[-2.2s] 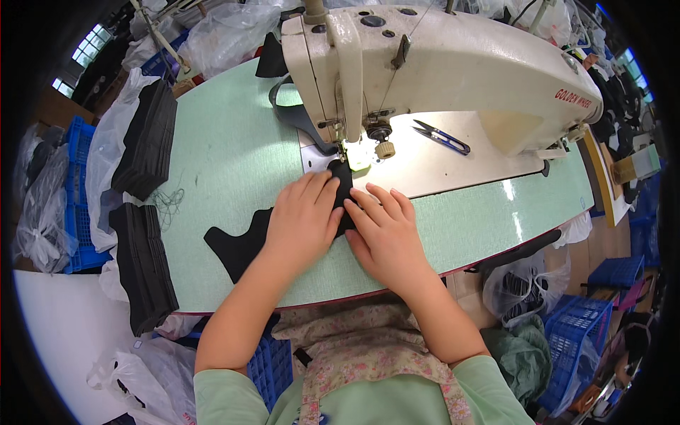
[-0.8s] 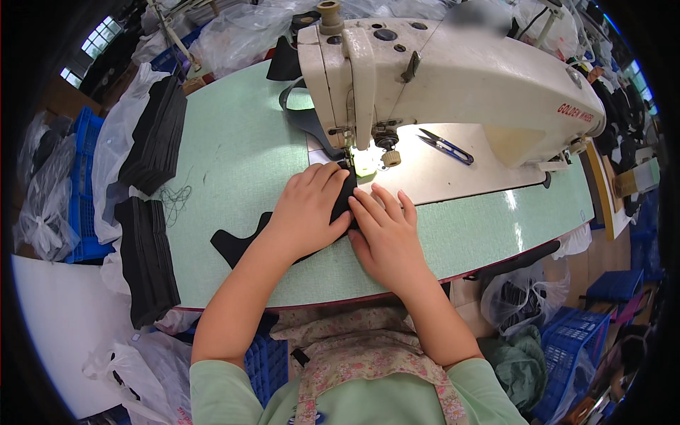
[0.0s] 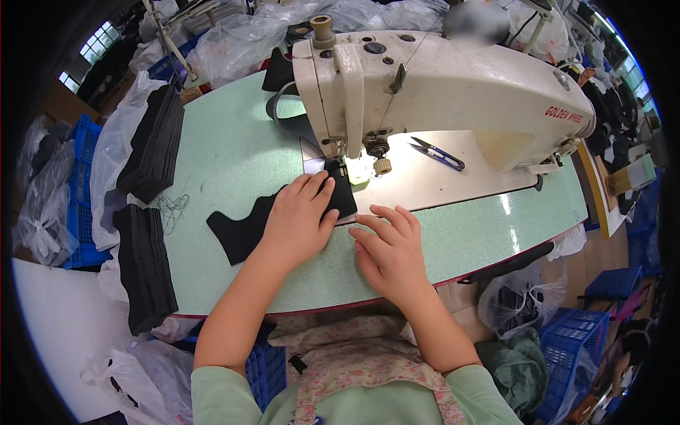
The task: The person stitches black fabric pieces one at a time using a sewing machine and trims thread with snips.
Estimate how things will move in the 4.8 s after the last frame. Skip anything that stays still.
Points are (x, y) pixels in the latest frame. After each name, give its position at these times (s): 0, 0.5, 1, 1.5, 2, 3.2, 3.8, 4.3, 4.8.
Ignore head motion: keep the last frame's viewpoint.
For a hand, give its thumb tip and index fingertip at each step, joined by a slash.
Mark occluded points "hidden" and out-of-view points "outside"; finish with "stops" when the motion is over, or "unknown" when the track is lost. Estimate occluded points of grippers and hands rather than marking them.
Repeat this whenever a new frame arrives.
black wavy fabric piece: (268, 212) (264, 182) (281, 166) (287, 169) (305, 175) (308, 159) (299, 130) (295, 125) (291, 119)
left hand: (332, 214)/(329, 181) (326, 180)/(326, 157) (294, 167)/(284, 149) (261, 216)/(253, 205) (322, 237)/(332, 207) (335, 206)/(330, 181) (327, 167)/(318, 162) (280, 166)/(281, 152) (121, 234)/(113, 229)
right hand: (360, 247)/(354, 232) (361, 247)/(355, 232) (362, 245)/(357, 231) (337, 254)/(337, 229) (351, 239)/(341, 214) (362, 247)/(363, 234) (361, 245)/(360, 233) (356, 246)/(356, 235) (347, 251)/(349, 242)

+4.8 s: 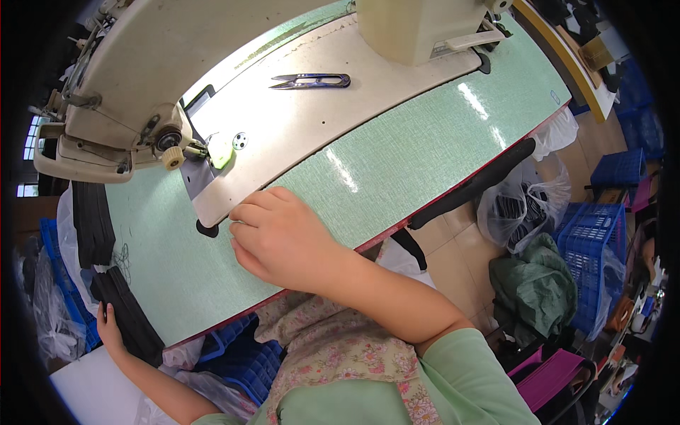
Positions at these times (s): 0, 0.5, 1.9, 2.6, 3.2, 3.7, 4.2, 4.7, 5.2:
black wavy fabric piece: hidden (77, 322) (178, 265) (158, 265) (151, 270) (152, 240) (144, 211) (155, 192) (159, 202)
black wavy fabric piece: hidden (100, 316) (118, 267) stops
left hand: (106, 305)/(100, 303) (73, 331)/(71, 330) (227, 266)/(211, 231) (232, 218)/(218, 176) (237, 223)/(216, 189) (220, 193)/(205, 163) (210, 166)/(200, 156) (169, 201)/(150, 183) (147, 243)/(134, 241)
right hand: (241, 247)/(238, 236) (253, 238)/(250, 228) (249, 246)/(240, 236) (245, 226)/(231, 206) (248, 231)/(234, 217) unknown

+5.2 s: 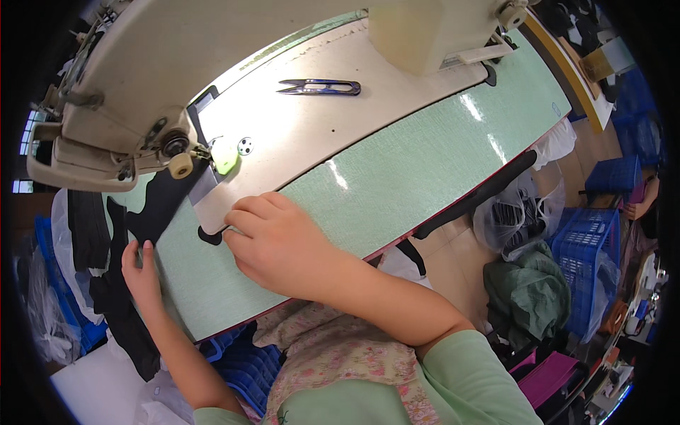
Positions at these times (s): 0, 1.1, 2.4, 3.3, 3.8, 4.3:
black wavy fabric piece: (161, 202) (136, 215) (140, 197) (137, 153) (129, 158) (129, 158)
black wavy fabric piece: (115, 255) (115, 255) (115, 255) (115, 255) (121, 244) (145, 275)
left hand: (148, 242)/(135, 240) (214, 240)/(211, 211) (230, 198)/(214, 173) (211, 154)/(202, 149) (126, 231)/(119, 224) (102, 259)/(104, 258)
right hand: (245, 253)/(234, 240) (240, 244)/(219, 226) (254, 234)/(248, 226) (252, 235)/(247, 231) (252, 234)/(248, 229) (176, 287)/(163, 269)

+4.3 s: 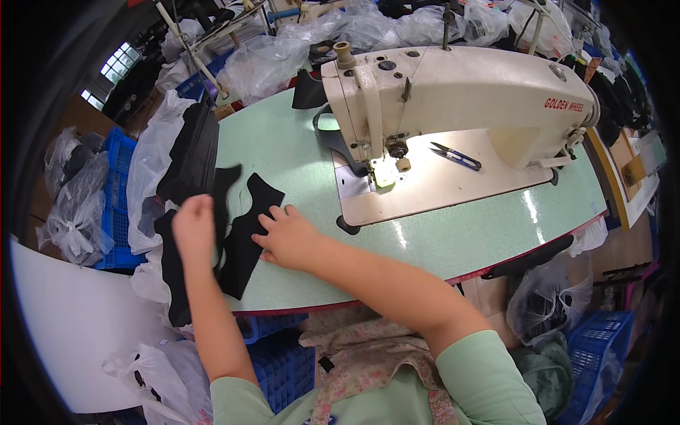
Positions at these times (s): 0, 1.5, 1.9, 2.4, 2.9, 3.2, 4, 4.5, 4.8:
black wavy fabric piece: (249, 232) (303, 233) (304, 236) (301, 224) (296, 193) (291, 183) (310, 173) (340, 185) (335, 175)
black wavy fabric piece: (221, 207) (255, 224) stops
left hand: (201, 197)/(199, 198) (363, 221)/(362, 191) (366, 231)/(363, 202) (366, 216)/(360, 189) (358, 189)/(354, 167) (356, 177)/(347, 171) (273, 197)/(262, 188) (352, 233)/(358, 212) (350, 224)/(358, 200)
right hand: (265, 258)/(256, 238) (377, 230)/(376, 210) (385, 237)/(382, 223) (385, 242)/(381, 228) (385, 242)/(382, 230) (386, 240)/(381, 229) (376, 240)/(374, 225) (377, 242)/(368, 221) (379, 226)/(370, 206)

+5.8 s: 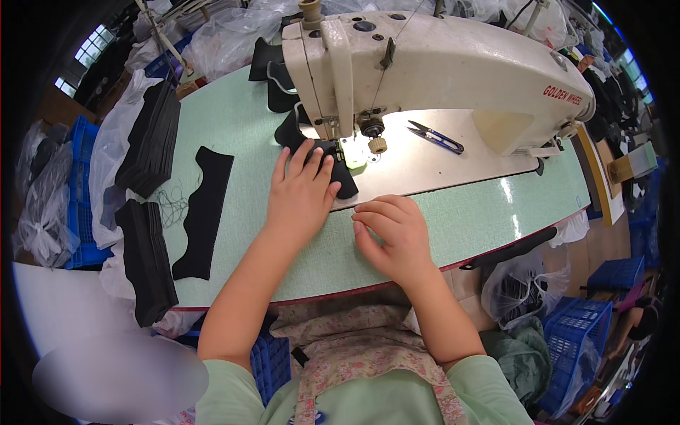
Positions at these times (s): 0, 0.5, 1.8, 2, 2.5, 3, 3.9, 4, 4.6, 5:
black wavy fabric piece: (301, 138) (297, 121) hidden hidden (294, 111) stops
black wavy fabric piece: (205, 212) (205, 212) (205, 212) (208, 197) (205, 186) (266, 232) (263, 230) (263, 229) (264, 224) (268, 224)
left hand: (335, 185)/(327, 160) (327, 153)/(320, 142) (262, 152)/(261, 138) (214, 183)/(197, 169) (216, 206)/(212, 208) (328, 221)/(328, 182) (334, 211)/(335, 174) (334, 210)/(336, 173) (336, 199)/(336, 171) (336, 223)/(333, 192)
right hand: (359, 226)/(359, 219) (357, 226)/(357, 221) (351, 236)/(355, 232) (350, 238)/(351, 234) (354, 231)/(354, 228) (344, 234)/(341, 210) (349, 231)/(347, 204) (349, 230)/(348, 203) (348, 222)/(347, 193) (359, 222)/(355, 206)

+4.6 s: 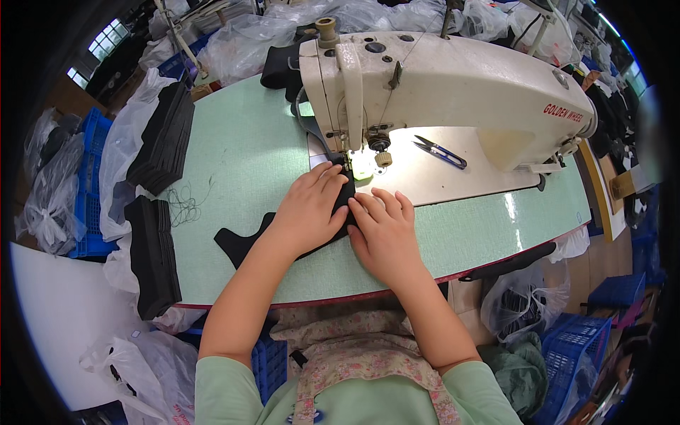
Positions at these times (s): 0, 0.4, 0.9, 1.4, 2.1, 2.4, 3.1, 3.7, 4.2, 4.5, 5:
black wavy fabric piece: (272, 227) (276, 228) (270, 205) (268, 174) (277, 164) (278, 163) (312, 164) (309, 165) (311, 162) (312, 146) (312, 125)
left hand: (342, 208)/(343, 181) (341, 231)/(339, 201) (336, 206)/(337, 175) (329, 177)/(330, 158) (248, 185)/(222, 171) (245, 184)/(217, 176) (321, 220)/(323, 192) (332, 212)/(336, 186) (342, 206)/(334, 181) (335, 188)/(331, 165) (330, 161)/(323, 150)
right hand: (353, 230)/(353, 202) (362, 231)/(360, 215) (362, 234)/(357, 221) (360, 233)/(356, 221) (360, 233)/(354, 219) (358, 232)/(352, 219) (349, 229)/(341, 204) (353, 221)/(349, 203) (357, 231)/(357, 218) (355, 234)/(354, 224) (354, 233)/(354, 227)

